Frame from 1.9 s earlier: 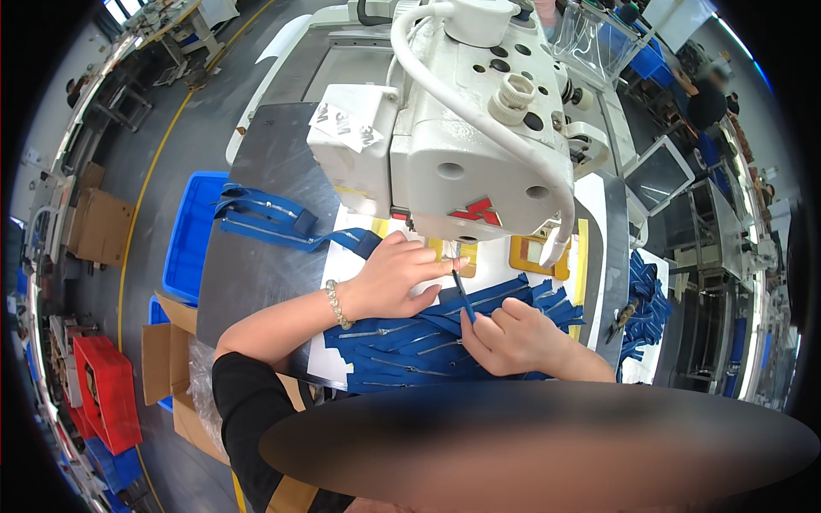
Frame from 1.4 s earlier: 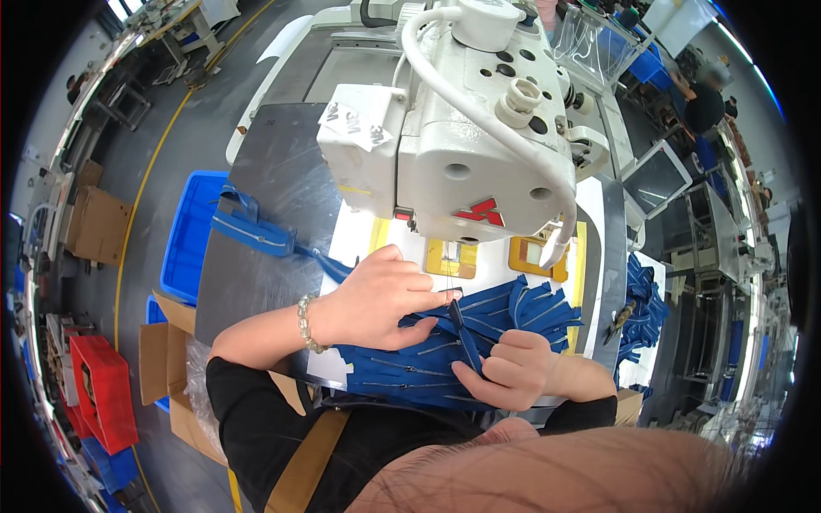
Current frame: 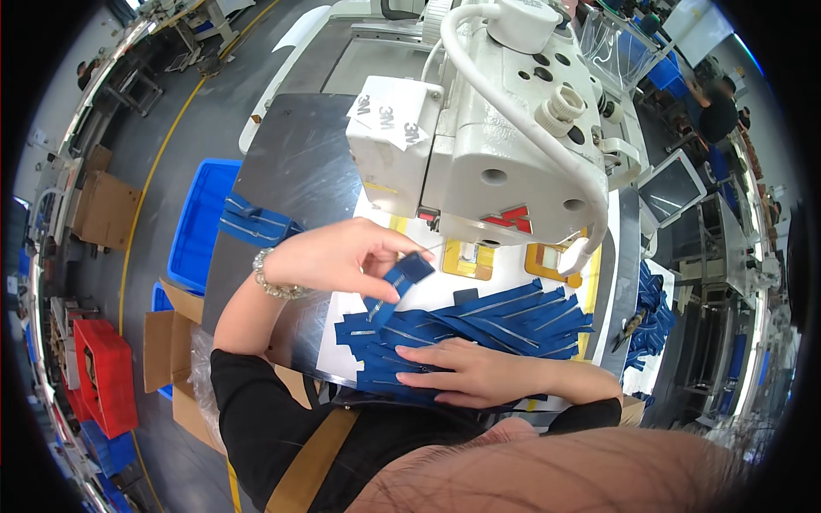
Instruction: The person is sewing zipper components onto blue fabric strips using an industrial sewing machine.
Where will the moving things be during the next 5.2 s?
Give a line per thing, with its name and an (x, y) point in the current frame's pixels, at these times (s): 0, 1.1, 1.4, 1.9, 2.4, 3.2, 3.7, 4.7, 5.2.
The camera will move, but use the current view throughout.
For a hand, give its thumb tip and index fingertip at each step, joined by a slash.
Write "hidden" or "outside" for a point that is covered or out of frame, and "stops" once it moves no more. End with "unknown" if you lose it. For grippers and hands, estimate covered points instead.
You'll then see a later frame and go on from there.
blue zipper with dark end tab: (384, 305) (387, 277) (370, 273) (306, 253) (308, 243) stops
bunch of dark fabric tabs: hidden hidden hidden hidden hidden (251, 377) (252, 367) (252, 370) (209, 374)
left hand: (395, 302)/(432, 258) (351, 255)/(365, 198) (366, 292)/(379, 289) (307, 235)/(317, 230) (199, 286)/(197, 272) (260, 389)/(261, 385) (275, 372)/(266, 364) (270, 374)/(265, 368) (214, 369)/(209, 360)
right hand: (444, 399)/(405, 377) (441, 390)/(416, 380) (445, 397)/(415, 393) (469, 334)/(469, 308) (456, 409)/(425, 396) (468, 365)/(438, 350) (476, 360)/(450, 343) (467, 365)/(449, 348) (488, 338)/(472, 312)

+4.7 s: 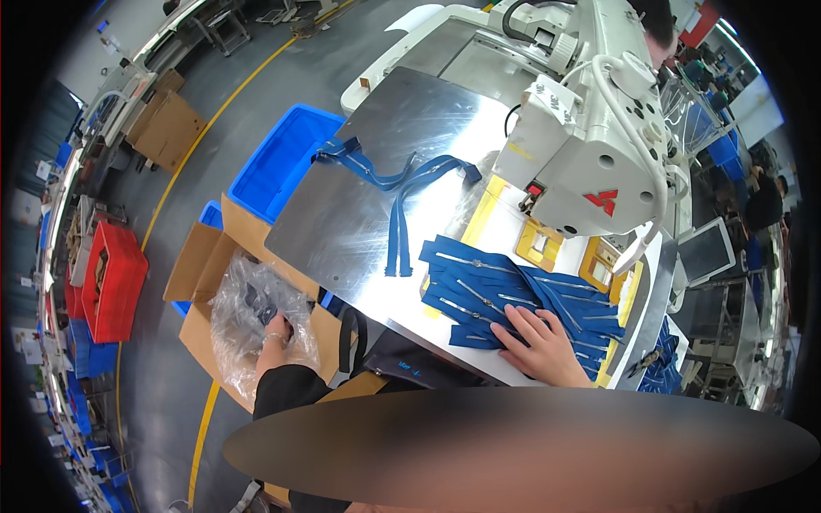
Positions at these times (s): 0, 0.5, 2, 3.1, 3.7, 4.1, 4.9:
bunch of dark fabric tabs: (269, 317) (229, 305) (522, 249) (529, 223) stops
single dark fabric tab: hidden hidden (519, 265) (514, 300) (517, 283) (514, 284) (514, 292)
left hand: (287, 326)/(283, 319) (236, 301)/(232, 291) (511, 261)/(515, 256) (495, 311)/(511, 300) (513, 290)/(506, 280) (511, 286)/(505, 280) (507, 296)/(503, 290)
right hand: (505, 350)/(497, 327) (531, 328)/(526, 298) (534, 291)/(530, 278) (520, 296)/(526, 301) (515, 296)/(517, 295) (505, 303)/(514, 292) (516, 295)/(515, 296)

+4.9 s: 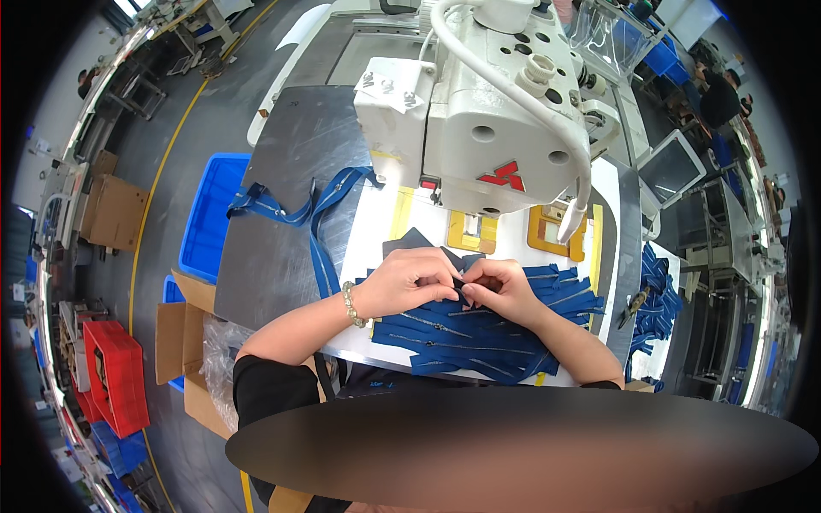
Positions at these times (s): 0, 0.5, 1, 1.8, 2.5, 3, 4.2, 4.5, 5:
single dark fabric tab: (459, 287) (460, 276) (459, 270) stops
left hand: (452, 295)/(446, 290) (452, 292)/(453, 282) (452, 274)/(449, 270) (452, 266)/(447, 267) (453, 284)/(454, 278) (453, 292)/(457, 278) (454, 264)/(444, 264) stops
right hand: (464, 289)/(463, 291) (466, 277)/(465, 285) (467, 274)/(460, 277) (468, 279)/(461, 274) (470, 274)/(468, 277) (471, 267)/(473, 270) (467, 281)/(467, 274) (461, 285)/(465, 276) (461, 286)/(465, 280)

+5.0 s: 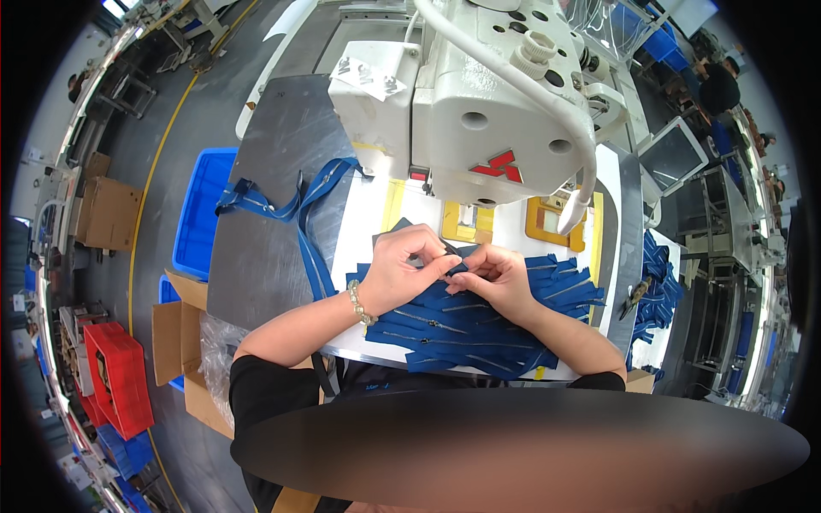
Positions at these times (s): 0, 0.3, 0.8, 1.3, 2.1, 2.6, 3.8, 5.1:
left hand: (453, 260)/(438, 264) (454, 260)/(438, 264) (453, 260)/(437, 263) (452, 259)/(437, 254) (456, 264)/(440, 267) (455, 261)/(439, 268) (454, 265)/(442, 273) (450, 283)/(424, 281)

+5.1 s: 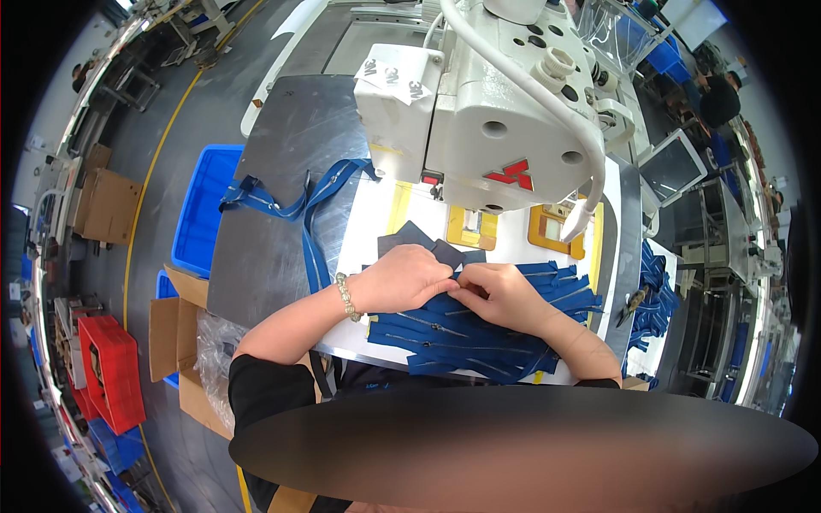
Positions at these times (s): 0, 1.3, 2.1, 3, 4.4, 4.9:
single dark fabric tab: (455, 276) (458, 268) (461, 272) (473, 221) (472, 227) (473, 229)
left hand: (453, 286)/(428, 284) (454, 271)/(439, 274) (456, 274)/(432, 281) (442, 260)/(461, 232) (436, 256)/(462, 227) (434, 247)/(461, 228)
right hand: (455, 291)/(468, 289) (458, 282)/(470, 293) (456, 284)/(469, 296) (475, 217)/(481, 238) (501, 256)/(482, 233) (505, 254)/(492, 234)

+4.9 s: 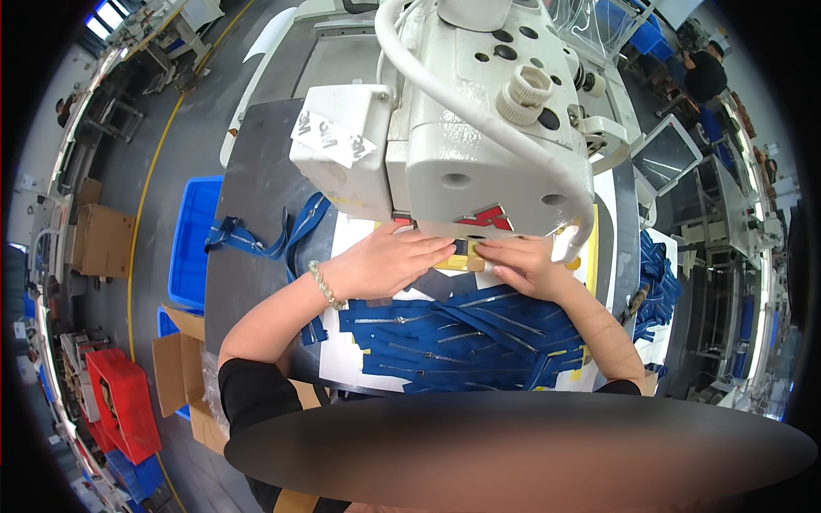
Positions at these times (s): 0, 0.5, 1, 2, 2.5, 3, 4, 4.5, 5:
plain blue zipper: hidden hidden hidden (463, 362) (506, 340) (547, 277) (555, 270) stops
left hand: (422, 270)/(448, 247) (421, 269)/(453, 245) (418, 267)/(449, 249) (424, 258)/(455, 245) (418, 261)/(447, 247) (415, 258)/(446, 248) stops
right hand: (496, 269)/(480, 251) (493, 266)/(480, 251) (482, 263)/(469, 252) (437, 377)/(436, 363) (492, 330)/(493, 321) (509, 264)/(508, 257) (514, 243)/(502, 241) (503, 233)/(500, 221) (486, 175)/(485, 171)

